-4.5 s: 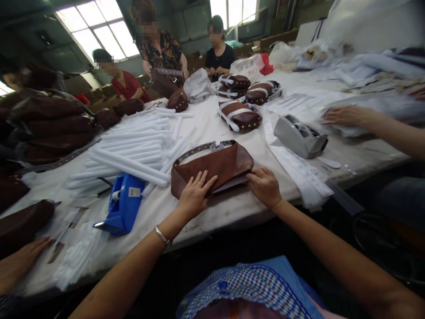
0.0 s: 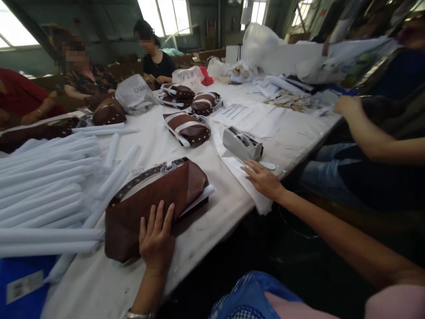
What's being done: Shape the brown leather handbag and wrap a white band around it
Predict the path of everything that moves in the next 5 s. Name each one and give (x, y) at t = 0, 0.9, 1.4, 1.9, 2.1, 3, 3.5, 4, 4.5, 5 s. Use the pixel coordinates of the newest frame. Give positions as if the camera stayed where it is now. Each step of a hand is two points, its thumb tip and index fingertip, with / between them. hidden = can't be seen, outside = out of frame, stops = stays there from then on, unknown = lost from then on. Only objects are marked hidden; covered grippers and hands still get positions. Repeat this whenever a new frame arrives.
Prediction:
brown leather handbag: (157, 208) (139, 204) (124, 198) (157, 204) (157, 206) (148, 219) (165, 216) (165, 217) (166, 216) (172, 214)
white foam tube: (205, 193) (168, 187) (140, 181) (191, 197) (195, 199) (150, 244) (113, 281) stops
white wrapping band: (240, 173) (215, 191) (202, 202) (204, 234) (204, 234) (204, 234) (204, 234) (204, 234) (181, 170) (173, 176)
left hand: (166, 229)/(172, 206) (144, 224)/(138, 199) (127, 217)/(108, 197) (156, 229)/(165, 203) (160, 227)/(170, 204) (144, 236)/(143, 226) (175, 236)/(183, 232) (185, 229)/(191, 209) (186, 230)/(191, 213) (191, 220)/(193, 211)
right hand: (248, 178)/(241, 171) (222, 219)/(216, 220) (191, 210)/(193, 190) (206, 168)/(201, 171) (213, 159)/(211, 161) (187, 223)/(186, 211) (203, 204)/(202, 205) (201, 202)/(204, 205) (175, 176)/(178, 175) (162, 169)/(167, 169)

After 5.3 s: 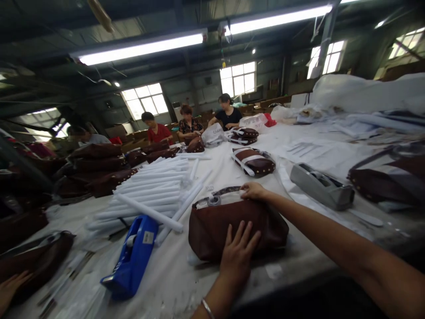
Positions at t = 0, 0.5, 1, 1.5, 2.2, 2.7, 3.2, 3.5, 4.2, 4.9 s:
white wrapping band: (242, 192) (249, 189) (256, 210) (258, 218) (259, 223) (261, 225) (260, 223) (259, 223) (260, 222) (260, 218)
left hand: (252, 250)/(260, 233) (244, 249)/(259, 232) (248, 248)/(260, 232) (250, 249)/(266, 233) (255, 251)/(267, 236) (255, 255)/(271, 241) (261, 258)/(270, 247) (258, 256)/(269, 244) (260, 261)/(269, 249) (264, 259)/(270, 234)
right hand: (241, 199)/(241, 193) (246, 190)/(246, 175) (266, 215)/(261, 212) (281, 251)/(269, 243) (294, 295)/(279, 290) (303, 283)/(285, 278) (285, 242)/(271, 240) (296, 259)/(278, 253) (270, 227)/(262, 226) (260, 219)/(267, 213)

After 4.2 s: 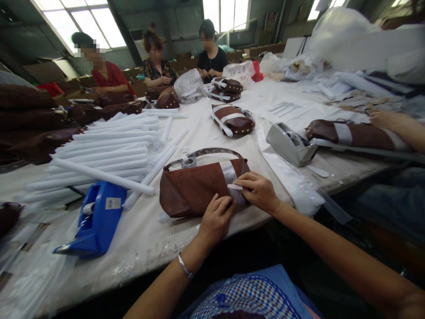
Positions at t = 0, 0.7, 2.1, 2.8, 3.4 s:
left hand: (228, 212)/(237, 203) (231, 211)/(240, 190) stops
right hand: (240, 185)/(233, 184) (232, 178)/(239, 172) unknown

